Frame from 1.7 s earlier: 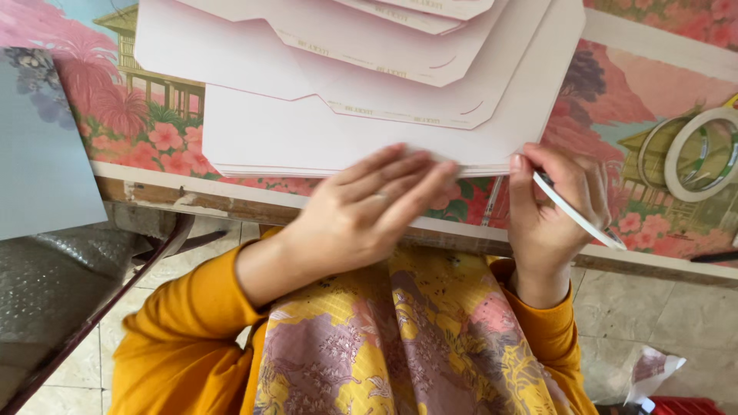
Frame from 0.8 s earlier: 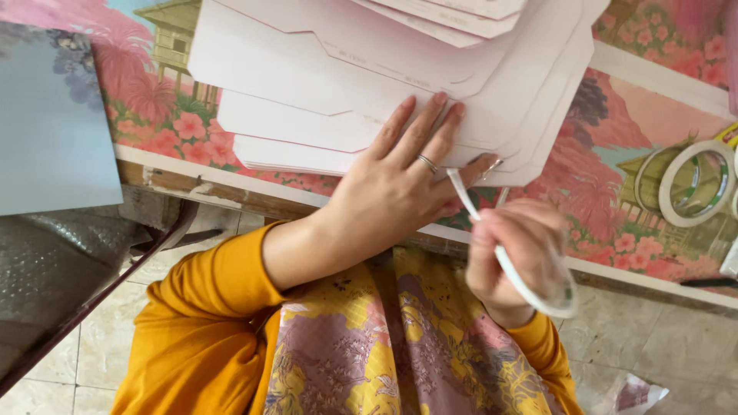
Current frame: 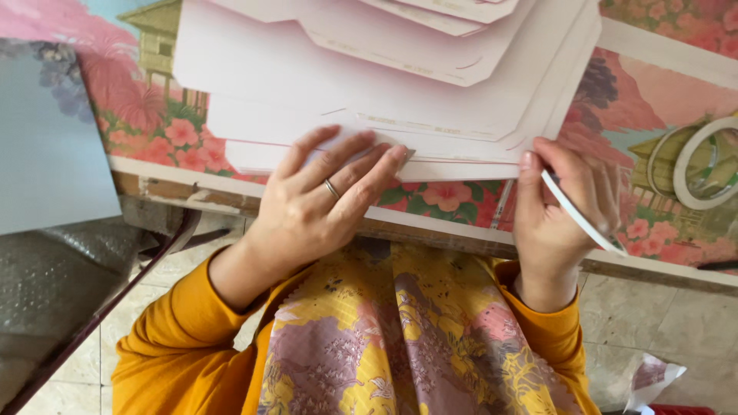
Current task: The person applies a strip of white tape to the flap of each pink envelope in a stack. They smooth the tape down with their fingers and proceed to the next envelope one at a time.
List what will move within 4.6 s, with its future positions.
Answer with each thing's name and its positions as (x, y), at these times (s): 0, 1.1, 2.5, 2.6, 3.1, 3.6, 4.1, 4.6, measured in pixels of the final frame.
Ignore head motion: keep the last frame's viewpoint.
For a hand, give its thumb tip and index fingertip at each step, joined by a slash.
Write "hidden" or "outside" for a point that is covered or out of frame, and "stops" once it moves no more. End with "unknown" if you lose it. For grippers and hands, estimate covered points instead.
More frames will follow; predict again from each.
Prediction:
white tape roll: (583, 214) (546, 263) (587, 223) (612, 206) (540, 257) (510, 225) (573, 226) (576, 238)
small metal blade: (407, 157) (497, 141) (460, 89) (468, 99) (503, 145) (494, 142) (485, 139) (474, 135)
pink envelope: (369, 138) (339, 115) hidden hidden hidden hidden hidden hidden
pink envelope: hidden (309, 162) (367, 84) (361, 81) (342, 93) (358, 103) stops
pink envelope: hidden hidden (317, 149) (317, 149) (317, 149) (357, 148) (380, 149) (376, 126)
left hand: (374, 181)/(400, 151) (470, 200)/(500, 130) (404, 112)/(457, 70) (428, 134)/(474, 101) (475, 171)/(505, 129) (348, 206)/(383, 176) (382, 209)/(419, 181) (424, 153)/(468, 129)
right hand: (536, 148)/(539, 145) (488, 204)/(489, 195) (551, 188)/(538, 130) (579, 189)/(546, 119) (496, 197)/(494, 185) (444, 179)/(439, 154) (530, 166)/(530, 162) (542, 176)/(545, 167)

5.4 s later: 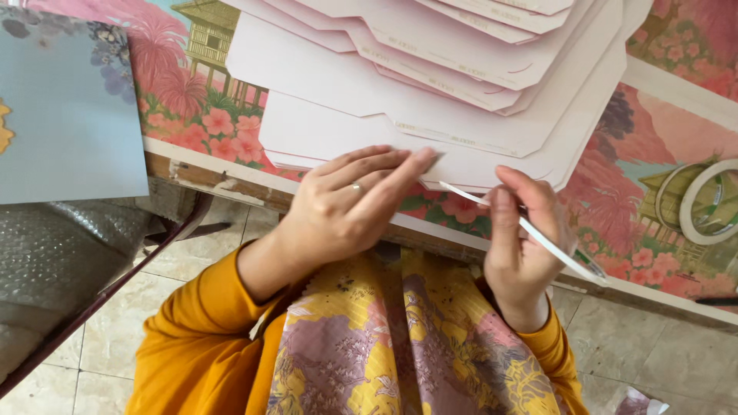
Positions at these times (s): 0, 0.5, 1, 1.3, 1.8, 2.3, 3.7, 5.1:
white tape roll: (562, 250) (610, 238) (678, 247) (628, 227) (593, 293) (594, 247) stops
small metal blade: (434, 160) (522, 165) (619, 169) (581, 166) (536, 161) hidden hidden (535, 71)
stack of pink envelopes: (438, 32) (438, 32) (438, 32) (438, 32) (438, 32) (438, 32) (438, 32) (436, 4)
pink envelope: (392, 141) (422, 148) (429, 121) (416, 80) (406, 94) (425, 135) (418, 132) (418, 132)
left hand: (401, 180)/(427, 154) (403, 191)/(443, 168) (536, 170)/(609, 174) (445, 113)/(517, 70) (505, 219)/(544, 160) (391, 146)/(431, 124) (466, 270)/outside (447, 167)/(548, 72)
right hand: (504, 192)/(502, 173) (557, 175)/(580, 167) (607, 178)/(613, 163) (601, 215)/(571, 137) (549, 224)/(562, 215) (571, 197)/(599, 183) (573, 200)/(589, 178) (571, 203)/(584, 179)

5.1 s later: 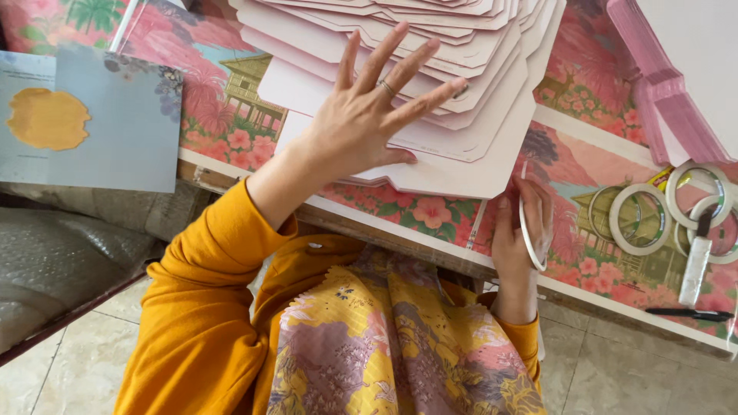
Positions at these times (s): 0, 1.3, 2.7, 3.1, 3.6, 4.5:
white tape roll: (532, 231) (528, 197) (540, 218) (510, 231) (491, 233) (526, 230)
small metal blade: (459, 89) (458, 69) hidden hidden (405, 176) (458, 127)
stack of pink envelopes: (392, 46) (396, 37) (412, 63) stops
pink envelope: (381, 121) (381, 84) (386, 123) (384, 119) (384, 119) hidden
pink envelope: hidden hidden (359, 141) (359, 141) (386, 144) (392, 130)
left hand: (411, 166)/(462, 84) (386, 99)/(453, 59) (456, 192)/(471, 143) (429, 170)/(443, 138) (378, 188)/(403, 168) (404, 126)/(457, 102)
right hand: (509, 199)/(515, 179) (470, 143)/(470, 137) (501, 159)/(506, 151) (474, 182)/(475, 190) (452, 186)/(461, 174) (503, 176)/(504, 172)

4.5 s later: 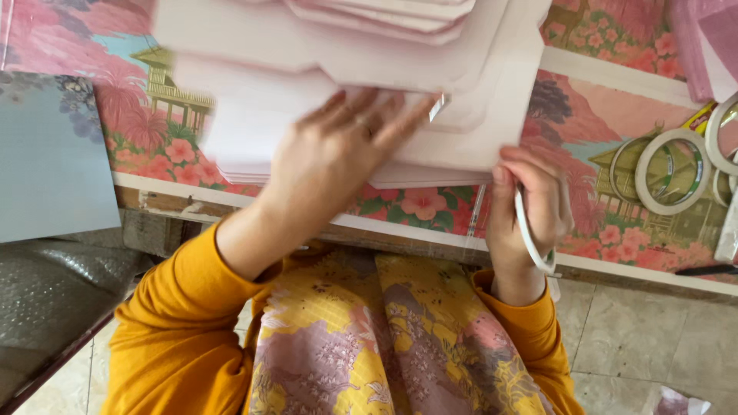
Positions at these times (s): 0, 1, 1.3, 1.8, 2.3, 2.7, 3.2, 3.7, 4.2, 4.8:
white tape roll: (535, 231) (460, 227) (546, 219) (566, 230) (558, 224) (548, 221) (481, 207) (484, 206) (532, 208) (520, 221)
small metal blade: (437, 107) (379, 166) (379, 172) (418, 142) (460, 111) (442, 124) (344, 152) (346, 162) (364, 150) (429, 102)
pink envelope: (357, 115) (343, 107) (343, 107) (343, 107) hidden hidden hidden hidden hidden hidden
pink envelope: hidden (356, 149) (358, 148) (348, 104) (352, 101) (349, 93) (344, 99) (344, 99) (344, 99) hidden
pink envelope: hidden hidden hidden hidden hidden (314, 138) (337, 134) (346, 136) (358, 136) (346, 103)
left hand: (368, 113)/(431, 76) (342, 190)/(373, 163) (356, 184)/(378, 168) (443, 171)/(450, 115) (409, 129)/(460, 100) (452, 191)/(441, 116) (323, 172)/(338, 146) (324, 183)/(342, 158) (347, 169)/(360, 140) (368, 117)/(430, 85)
right hand: (502, 165)/(503, 155) (406, 171)/(412, 171) (495, 161)/(506, 167) (520, 168)/(533, 164) (540, 193)/(525, 147) (515, 165)/(522, 140) (426, 160)/(422, 142) (428, 160)/(422, 143) (486, 149)/(493, 145) (487, 177)/(478, 148)

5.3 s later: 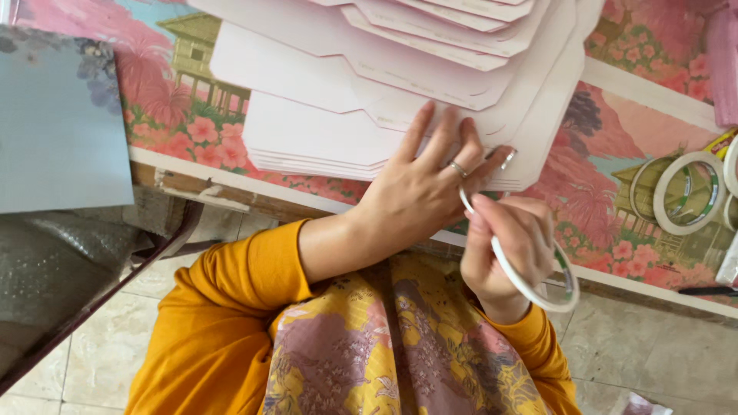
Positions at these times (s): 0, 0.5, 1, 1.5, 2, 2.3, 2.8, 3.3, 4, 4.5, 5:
white tape roll: (535, 271) (519, 219) (591, 220) (584, 221) (557, 225) (519, 211) (588, 214) (583, 219) (580, 185) (598, 195) (512, 228)
small metal blade: (507, 159) hidden hidden hidden (420, 121) (416, 169) (533, 172) (488, 145) (419, 103) (457, 101) (495, 75)
stack of pink envelopes: (427, 25) (427, 25) (427, 25) (427, 25) (427, 25) (427, 25) (427, 25) (427, 25) (427, 25) (427, 25) outside
pink envelope: (340, 136) (377, 136) (392, 145) (379, 79) (373, 94) (373, 94) (373, 94) hidden hidden hidden hidden
pink envelope: hidden hidden hidden hidden (362, 126) (373, 128) (397, 138) (399, 99) (378, 90) (393, 83) (381, 79)
left hand: (479, 188)/(510, 148) (373, 184)/(409, 162) (490, 208)/(532, 176) (421, 120)/(471, 87) (398, 155)/(413, 113) (376, 192)/(411, 167) (478, 196)/(527, 165) (417, 106)/(457, 79) (380, 122)/(417, 93) (424, 110)/(476, 94) (436, 90)/(494, 63)
right hand: (483, 213)/(483, 200) (459, 168)/(462, 147) (534, 164)/(537, 164) (565, 205)/(538, 144) (498, 176)/(506, 150) (459, 159)/(458, 139) (525, 166)/(529, 160) (562, 196)/(537, 133) (493, 144)/(505, 125) (540, 128)/(545, 112) (450, 186)/(446, 160)

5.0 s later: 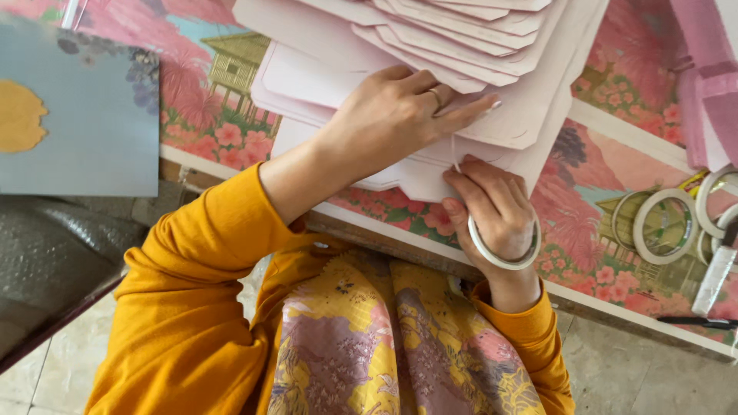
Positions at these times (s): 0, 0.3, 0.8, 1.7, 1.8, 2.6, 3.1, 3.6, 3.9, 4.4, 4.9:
white tape roll: (504, 240) (521, 249) (526, 276) (544, 269) (544, 266) (544, 250) (542, 264) (557, 265) (551, 257) (548, 243) (538, 279)
small metal blade: (494, 106) (242, 9) (299, 83) (406, 190) (405, 188) (482, 120) (447, 169) (416, 200) (437, 167) (472, 112) (484, 181)
stack of pink envelopes: (444, 35) (448, 71) stops
pink envelope: hidden (395, 144) (396, 161) (391, 165) (390, 164) (399, 112) (387, 119) (387, 119) (387, 119) hidden hidden
pink envelope: hidden hidden hidden hidden hidden hidden (390, 155) (399, 160) (397, 164) (403, 114) (389, 117)
left hand: (442, 115)/(493, 96) (297, 97)/(226, 10) (290, 135)/(292, 80) (373, 199)/(403, 183) (376, 197)/(404, 183) (435, 133)/(480, 113) (418, 187)/(445, 159) (383, 211)/(413, 193) (441, 222)/(471, 202) (418, 123)/(474, 99) (467, 213)/(485, 173)
right hand: (450, 199)/(448, 176) (489, 205)/(489, 177) (484, 222)/(487, 202) (510, 199)/(520, 190) (508, 200)/(521, 194) (505, 211)/(506, 173) (496, 219)/(493, 204) (523, 211)/(531, 199) (510, 201)/(514, 202) (529, 221)/(527, 176) (501, 221)/(503, 212)

